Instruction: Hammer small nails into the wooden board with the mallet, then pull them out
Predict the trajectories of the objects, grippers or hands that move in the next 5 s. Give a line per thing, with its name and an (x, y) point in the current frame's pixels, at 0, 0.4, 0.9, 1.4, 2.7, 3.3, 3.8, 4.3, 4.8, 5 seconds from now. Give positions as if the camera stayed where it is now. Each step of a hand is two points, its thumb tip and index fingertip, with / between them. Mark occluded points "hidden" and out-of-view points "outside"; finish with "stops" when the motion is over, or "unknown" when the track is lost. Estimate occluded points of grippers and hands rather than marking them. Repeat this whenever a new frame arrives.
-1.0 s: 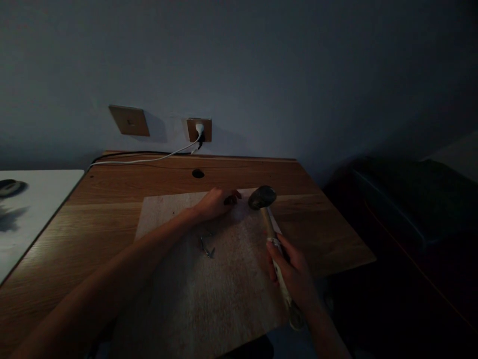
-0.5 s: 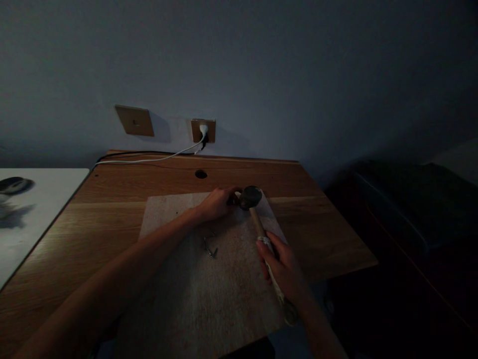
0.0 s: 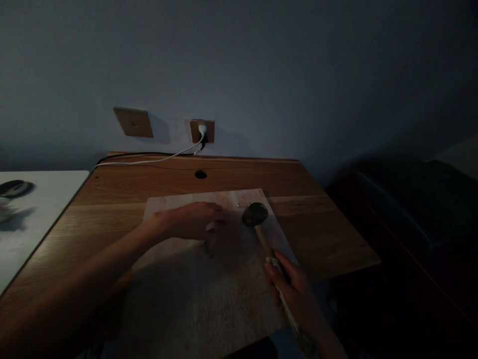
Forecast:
rubber mallet with wooden handle: (272, 261) (272, 260) (272, 260) (272, 258) (264, 261) (264, 261) (256, 250) (247, 246) (263, 263) (262, 262)
small metal nail: hidden (218, 211) (225, 202) (229, 205) stops
left hand: (215, 230)/(227, 229) (219, 217)/(228, 219) (221, 208)/(229, 206) (225, 208)/(233, 206) (209, 252)/(211, 247) (213, 207)/(218, 206) (213, 208)/(222, 198) (211, 209)/(223, 194) (201, 249)/(203, 245) (203, 228)/(209, 229)
right hand: (266, 262)/(266, 271) (265, 260)/(266, 271) (265, 260)/(265, 271) (265, 257)/(267, 269) (255, 260)/(258, 272) (257, 262)/(257, 274) (247, 250)/(251, 263) (238, 246)/(239, 255) (254, 262)/(256, 274) (254, 263)/(254, 273)

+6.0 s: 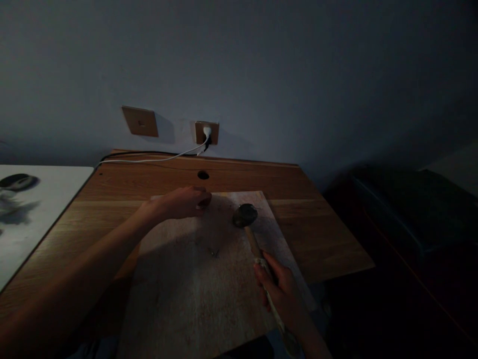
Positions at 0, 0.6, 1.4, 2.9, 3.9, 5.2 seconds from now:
rubber mallet with wooden handle: (261, 262) (261, 262) (260, 262) hidden (239, 261) (239, 263)
small metal nail: hidden hidden hidden (199, 243) hidden (199, 209)
left hand: (200, 210)/(203, 210) (201, 209)/(204, 212) (205, 208)/(207, 212) (199, 212)/(212, 202) (190, 249)/(192, 245) (197, 210)/(205, 211)

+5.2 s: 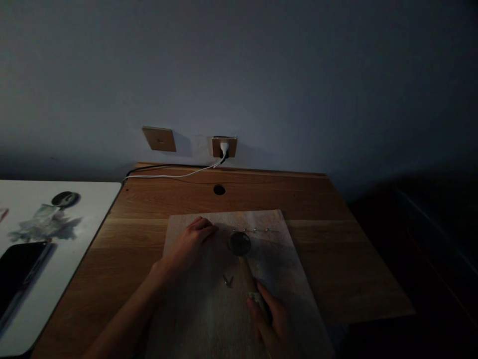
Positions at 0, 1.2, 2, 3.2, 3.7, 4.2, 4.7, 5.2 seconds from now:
rubber mallet with wooden handle: (253, 291) (242, 280) (257, 282) (252, 284) (234, 279) (256, 276) (269, 275) (248, 280)
small metal nail: (225, 279) (225, 279) hidden (206, 232) stops
small metal nail: (230, 282) (230, 282) (230, 282) (230, 282) hidden hidden hidden (197, 233)
left hand: (213, 232)/(221, 232) (205, 238)/(215, 223) (220, 282)/(224, 280) (204, 235)/(210, 235) (199, 234)/(208, 218) (216, 262)/(227, 255) (228, 293)/(228, 294) (193, 237)/(201, 232)
right hand: (251, 301)/(251, 284) (236, 286)/(236, 273) (248, 287)/(245, 278) (243, 289)/(242, 277) (220, 282)/(218, 274) (243, 280)/(242, 275) (260, 278)/(256, 287) (238, 283)/(234, 278)

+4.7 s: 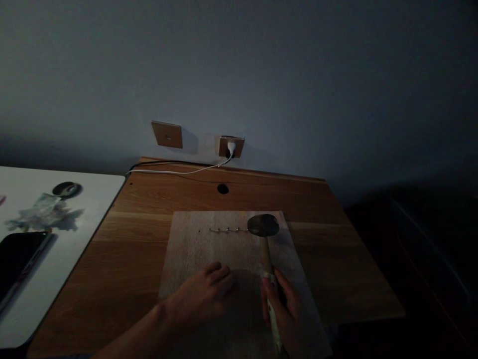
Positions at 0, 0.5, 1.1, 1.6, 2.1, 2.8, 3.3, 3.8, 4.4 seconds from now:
rubber mallet with wooden handle: (268, 275) (247, 279) (220, 275) (228, 277) (270, 300) (259, 277) stops
light wooden board: (234, 282) (234, 282) (234, 282) (234, 282) (234, 282) (230, 275) (313, 250) (314, 247) (235, 261)
left hand: (231, 290)/(231, 291) (197, 233)/(204, 230) (192, 234)/(199, 219) (193, 233)/(199, 218) (196, 232)/(200, 221) unknown
right hand: (264, 275)/(259, 285) (242, 280)/(236, 276) (213, 278)/(211, 268) (223, 280)/(219, 274) (271, 311)/(258, 298) (302, 318)/(300, 296) (387, 284)/(385, 277) (391, 285)/(377, 281) (316, 262)/(307, 257)

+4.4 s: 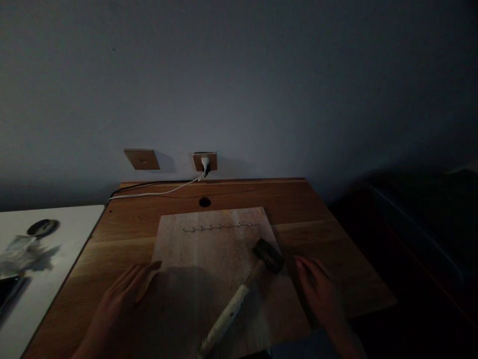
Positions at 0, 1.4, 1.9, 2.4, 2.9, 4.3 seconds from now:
left hand: (151, 285)/(160, 266) (197, 223)/(196, 228) (194, 221)/(193, 228) (202, 229)/(202, 231) (194, 215)/(198, 224) unknown
right hand: (300, 265)/(293, 260) (241, 225)/(235, 230) (233, 211)/(238, 228) (229, 227)/(229, 230) (229, 213)/(228, 227) (200, 254)/(189, 256)

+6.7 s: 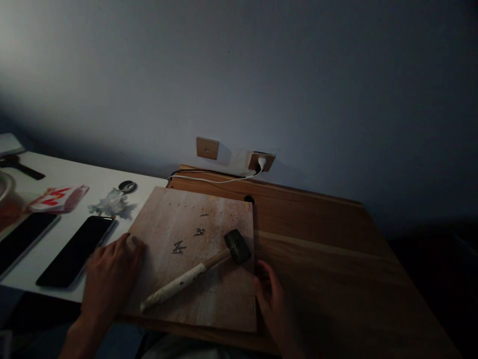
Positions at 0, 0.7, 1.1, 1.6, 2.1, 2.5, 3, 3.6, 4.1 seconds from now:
light wooden board: (193, 253) (252, 272) (250, 277) (256, 285) stops
left hand: (132, 254)/(141, 246) (190, 272)/(202, 257) (192, 277)/(202, 261) (181, 318)/(198, 295) outside outside (257, 344)/(273, 331) (236, 306)/(249, 295) (240, 308)/(249, 296)
right hand: (257, 277)/(256, 263) (324, 293)/(326, 284) (323, 305)/(325, 292) (331, 322)/(330, 302) outside outside (299, 326)/(290, 313) (271, 301)/(269, 283) (280, 295)/(272, 288)

